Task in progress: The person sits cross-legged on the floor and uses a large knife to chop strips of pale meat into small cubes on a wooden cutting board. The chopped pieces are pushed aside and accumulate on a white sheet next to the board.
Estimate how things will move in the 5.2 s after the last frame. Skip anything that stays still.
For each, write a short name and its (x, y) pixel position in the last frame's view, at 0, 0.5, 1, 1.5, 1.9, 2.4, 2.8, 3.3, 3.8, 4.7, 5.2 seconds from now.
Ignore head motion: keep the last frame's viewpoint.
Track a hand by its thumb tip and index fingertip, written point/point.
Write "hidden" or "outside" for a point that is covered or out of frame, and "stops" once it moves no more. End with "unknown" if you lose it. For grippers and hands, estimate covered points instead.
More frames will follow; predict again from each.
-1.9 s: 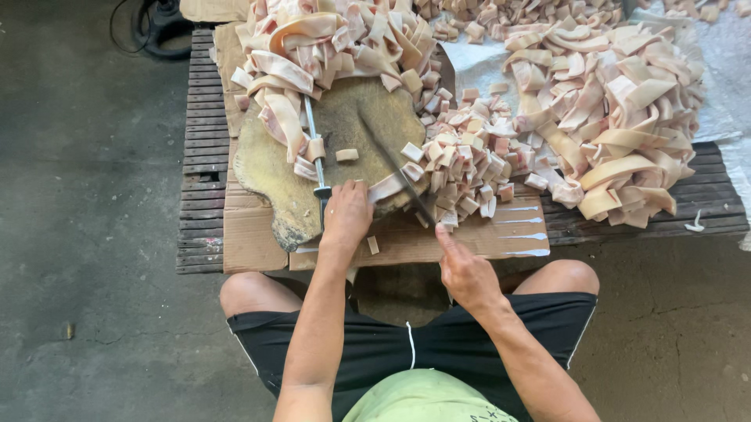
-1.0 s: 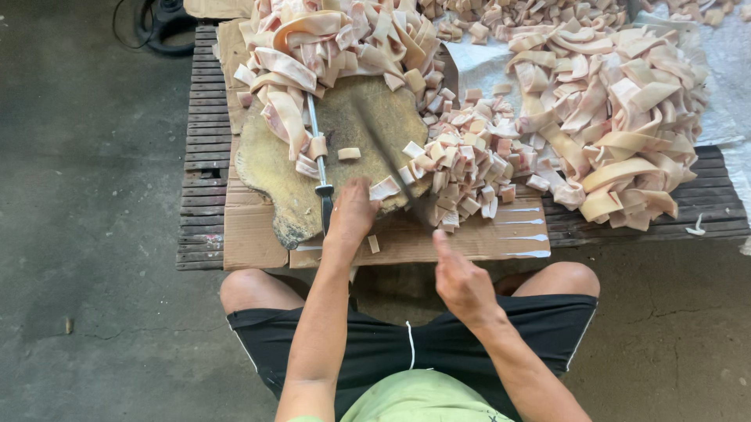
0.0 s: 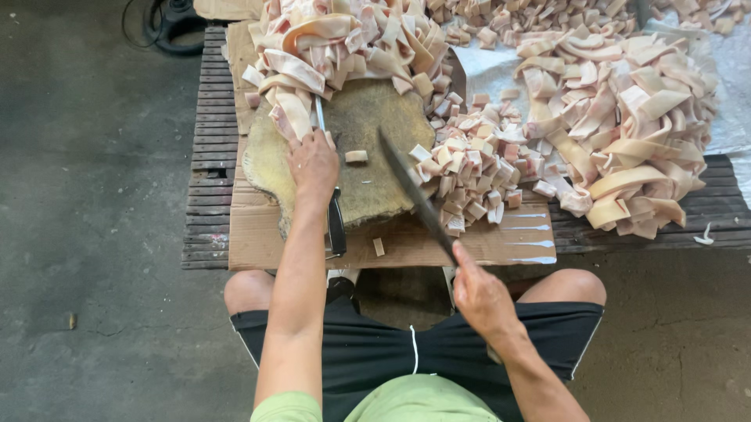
large machete-like knife: (425, 209) (469, 169) (462, 165) (440, 190) (445, 167) (434, 168) (441, 169) (420, 211) (459, 183) (455, 175) (449, 174)
pale meat strip: (310, 143) (388, 153) (396, 205) (399, 203) (395, 203) (391, 201) (384, 204) (389, 203) hidden hidden hidden
wide pale meat strip: (293, 115) (293, 115) (293, 115) (293, 115) (293, 115) (293, 115) (293, 115) (293, 115) (299, 131) (411, 190) (401, 195)
left hand: (326, 140)/(318, 139) (363, 157)/(351, 137) (379, 222)/(364, 201) (384, 217)/(374, 199) (385, 216)/(376, 201) (387, 214)/(377, 197) (385, 214)/(371, 199) (324, 207)/(317, 194) (324, 164)/(304, 157) (380, 216)/(387, 194) (369, 215)/(374, 203)
right hand: (460, 275)/(462, 245) (488, 241)/(495, 213) (476, 270)/(493, 234) (468, 271)/(472, 241) (471, 269)/(481, 241) (463, 268)/(470, 244) (470, 274)/(480, 247) (462, 290)/(461, 254) (484, 250)/(487, 222) (486, 261)/(491, 230) (480, 254)/(483, 221)

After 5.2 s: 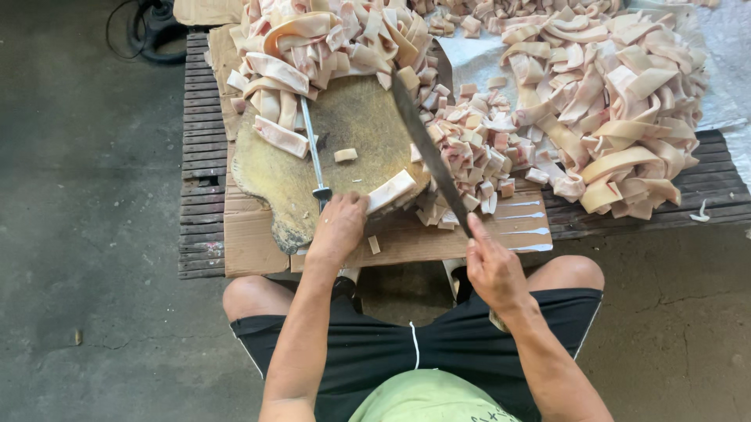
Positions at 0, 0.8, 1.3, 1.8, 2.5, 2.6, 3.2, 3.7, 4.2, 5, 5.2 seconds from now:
large machete-like knife: (438, 168) (407, 189) (406, 194) (407, 191) (405, 209) (404, 219) (474, 144) (380, 164) (394, 163) (408, 161) (408, 161)
left hand: (360, 213)/(365, 201) (372, 210)/(370, 196) (377, 210)/(375, 194) (383, 206)/(375, 192) (335, 178)/(320, 156) (334, 181)/(321, 154) (409, 150)/(399, 133) (380, 160)/(372, 144) (409, 170)/(404, 151) (415, 93)/(418, 70) (410, 84)/(409, 71)
right hand: (472, 246)/(474, 213) (449, 256)/(442, 223) (444, 258)/(441, 228) (442, 257)/(442, 224) (453, 282)/(450, 249) (451, 278)/(446, 246) (483, 195)/(486, 167) (390, 203)/(393, 175) (426, 174)/(427, 158) (417, 71)/(414, 74) (406, 71)/(415, 66)

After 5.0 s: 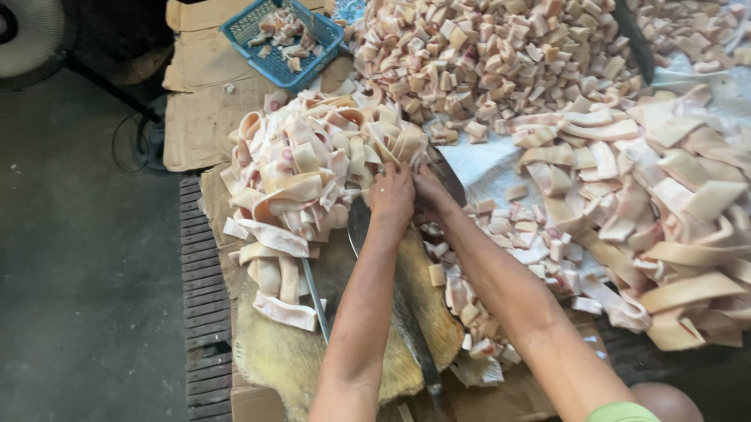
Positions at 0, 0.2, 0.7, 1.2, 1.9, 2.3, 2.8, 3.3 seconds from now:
bunch of pale meat strips: (692, 291) (692, 291) (692, 291) (692, 291) (702, 233) (712, 233) (560, 193) (311, 190)
left hand: (403, 192)/(402, 165) (395, 181)/(392, 165) (428, 184)/(429, 156) (661, 253)/(623, 189) (666, 232)/(647, 212) (672, 246)/(670, 225) (527, 215)/(517, 193) (294, 176)/(288, 165)
right hand: (400, 169)/(398, 164) (388, 167)/(398, 152) (432, 164)/(435, 156) (687, 283)/(714, 292) (670, 247)/(656, 235) (683, 261)/(670, 240) (557, 198)/(543, 183) (309, 178)/(330, 150)

